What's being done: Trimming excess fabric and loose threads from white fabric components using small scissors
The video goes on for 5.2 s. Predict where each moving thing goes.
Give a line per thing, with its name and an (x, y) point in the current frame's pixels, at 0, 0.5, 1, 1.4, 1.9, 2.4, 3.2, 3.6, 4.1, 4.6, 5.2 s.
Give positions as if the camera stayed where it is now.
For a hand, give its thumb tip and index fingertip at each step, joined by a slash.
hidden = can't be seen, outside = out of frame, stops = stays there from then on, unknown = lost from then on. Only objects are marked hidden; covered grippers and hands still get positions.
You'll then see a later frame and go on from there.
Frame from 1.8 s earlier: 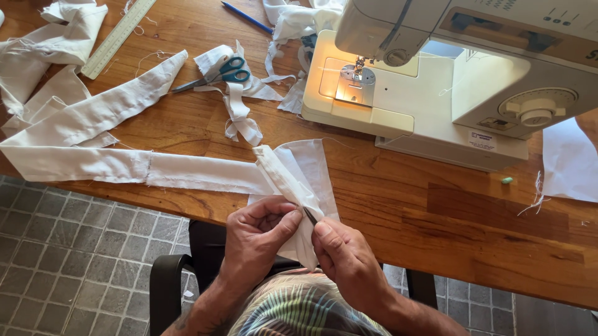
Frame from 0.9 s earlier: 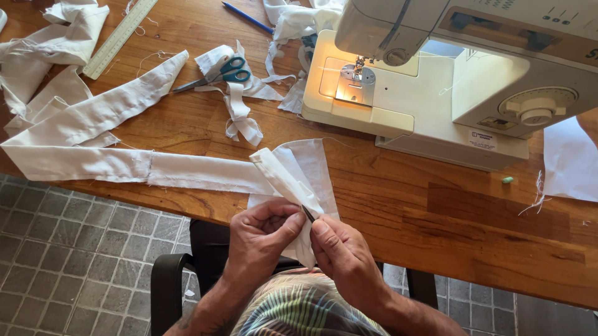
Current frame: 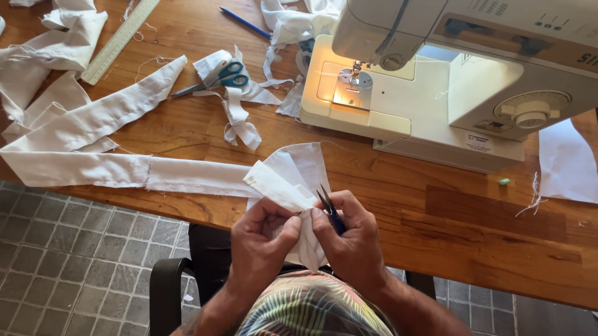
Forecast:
small dark blue thread snips: (332, 212) (329, 219) (335, 211) (312, 224) (312, 224) (314, 223) (314, 222) (314, 222) (316, 225) (322, 226) (334, 214)
left hand: (298, 220)/(292, 221) (303, 215)/(302, 215) (296, 213)/(295, 213) (295, 213)/(295, 215) (298, 215)/(297, 214) (299, 215)/(298, 213) (300, 215)/(299, 216) (302, 218)/(302, 220) (302, 217)/(300, 219) (298, 218)/(297, 218) (295, 219)/(290, 219)
right hand: (315, 213)/(317, 214) (312, 220)/(315, 217) (319, 214)/(321, 211) (320, 227)/(318, 257) (319, 226)/(317, 254) (321, 225)/(319, 253) (322, 226)/(320, 256) (321, 227)/(324, 258) (322, 229)/(321, 255) (330, 225)/(326, 249) (307, 217)/(310, 216)

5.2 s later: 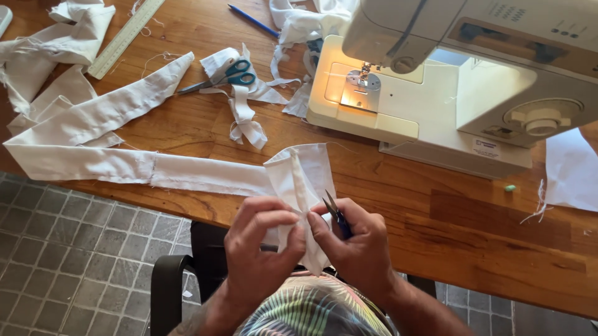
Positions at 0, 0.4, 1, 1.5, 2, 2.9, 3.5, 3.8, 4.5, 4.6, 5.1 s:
small dark blue thread snips: (338, 217) (334, 229) (335, 223) (342, 218) (337, 211) (306, 218) (335, 214) (335, 211) (310, 217) stops
left hand: (300, 220)/(295, 220) (301, 219)/(299, 220) (294, 213)/(289, 216) (307, 217)/(302, 217) (302, 214)/(298, 210) (297, 215)/(294, 215) (301, 219)/(297, 220) (295, 217)/(293, 219) (296, 207)/(291, 207) stops
right hand: (311, 218)/(314, 218) (310, 226)/(313, 219) (316, 216)/(321, 212) (312, 217)/(315, 216) (316, 212)/(321, 208) (310, 224)/(316, 255) (307, 216)/(307, 215) (313, 211)/(315, 216) (316, 225)/(318, 250) stops

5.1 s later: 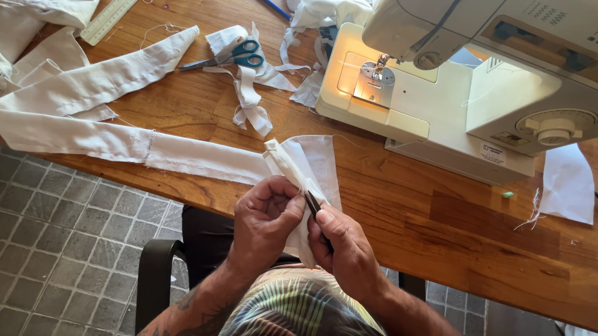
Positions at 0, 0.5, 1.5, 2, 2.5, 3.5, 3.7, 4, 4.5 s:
small dark blue thread snips: (315, 207) (316, 210) (316, 209) (316, 207) (316, 204) (340, 200) (344, 197) (344, 206) (339, 199)
left hand: (302, 199)/(296, 198) (301, 198)/(296, 200) (304, 205)/(299, 207) (300, 206)/(292, 209) (305, 207)/(298, 211) (303, 216)/(298, 215) (303, 215)/(300, 215) (303, 207)/(304, 203) (308, 200)/(301, 207)
right hand: (321, 214)/(319, 241) (321, 218)/(324, 248) (320, 216)/(326, 246) (323, 217)/(326, 245) (320, 213)/(328, 244) (318, 206)/(315, 210) stops

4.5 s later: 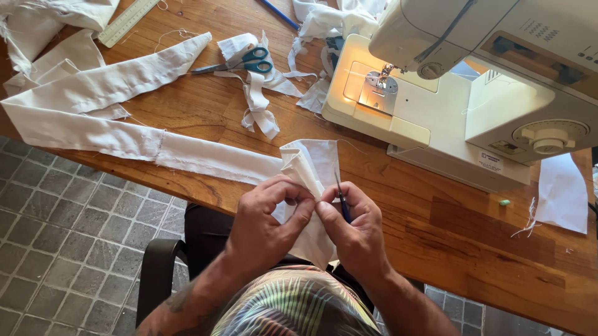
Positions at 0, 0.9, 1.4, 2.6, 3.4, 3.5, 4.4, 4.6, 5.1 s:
small dark blue thread snips: (343, 201) (321, 211) (321, 205) (353, 193) (347, 202) (351, 204) (328, 219) (327, 214) (323, 206)
left hand: (314, 200)/(307, 207) (311, 195)/(313, 190) (313, 200)/(312, 194) (310, 200)/(308, 204) (316, 203)/(311, 207) (317, 202)/(314, 206) (311, 198)/(309, 199) stops
right hand: (321, 204)/(324, 209) (328, 214)/(323, 239) (328, 213)/(327, 243) (328, 195)/(332, 205) (325, 202)/(327, 210) (328, 202)/(331, 211) (333, 217)/(328, 246) (333, 214)/(328, 243) (328, 215)/(332, 247)

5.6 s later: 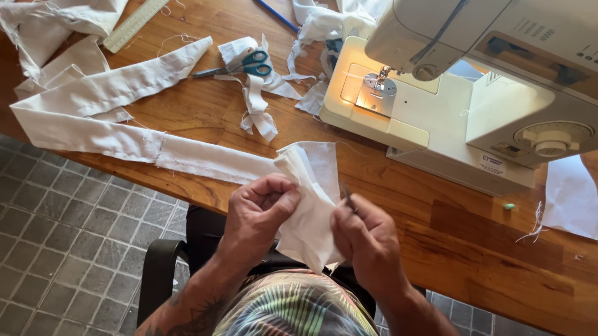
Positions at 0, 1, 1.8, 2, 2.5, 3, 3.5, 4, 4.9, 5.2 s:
small dark blue thread snips: (350, 203) (346, 192) (316, 213) (315, 209) (318, 207) (313, 208) (307, 202) (341, 206) (338, 194) (333, 189)
right hand: (339, 208)/(343, 233) (323, 192)/(330, 201) (321, 213)/(313, 239) (320, 211)/(316, 239) (324, 211)/(320, 240) (319, 211)/(316, 239) (312, 210)/(321, 239) (328, 208)/(329, 212) (321, 191)/(323, 198) (318, 188)/(322, 202)

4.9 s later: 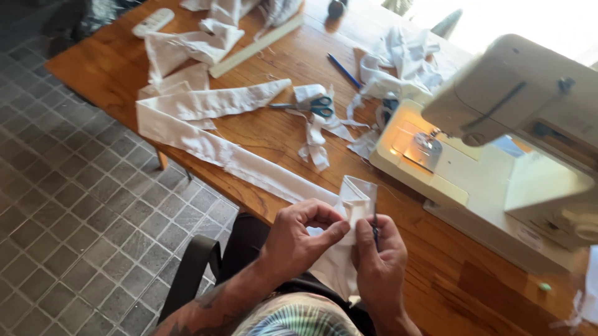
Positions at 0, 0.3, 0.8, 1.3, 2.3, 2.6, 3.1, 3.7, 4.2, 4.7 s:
white folded fabric piece: (348, 235) (347, 229) (342, 226) (342, 221) (341, 220) (341, 221) (340, 220) (344, 225) (341, 224) (338, 225)
small dark blue thread snips: (376, 229) (371, 224) (378, 219) (347, 239) (345, 228) (346, 227) (344, 228) (379, 220) (377, 219) (369, 217)
left hand: (347, 226)/(341, 224) (344, 222)/(342, 222) (332, 213)/(330, 210) (335, 218)/(333, 213) (334, 217)/(330, 215) (334, 217)/(329, 214) (328, 214)/(324, 210) (344, 213)/(337, 207) (335, 203)/(333, 205) (333, 203)/(332, 203)
right hand: (361, 223)/(361, 230) (358, 220)/(359, 233) (368, 222)/(365, 234) (356, 233)/(338, 256) (352, 229)/(342, 255) (355, 229)/(343, 255) (345, 231)/(344, 268) (348, 213)/(352, 215) (353, 211)/(352, 216) (366, 220)/(358, 252)

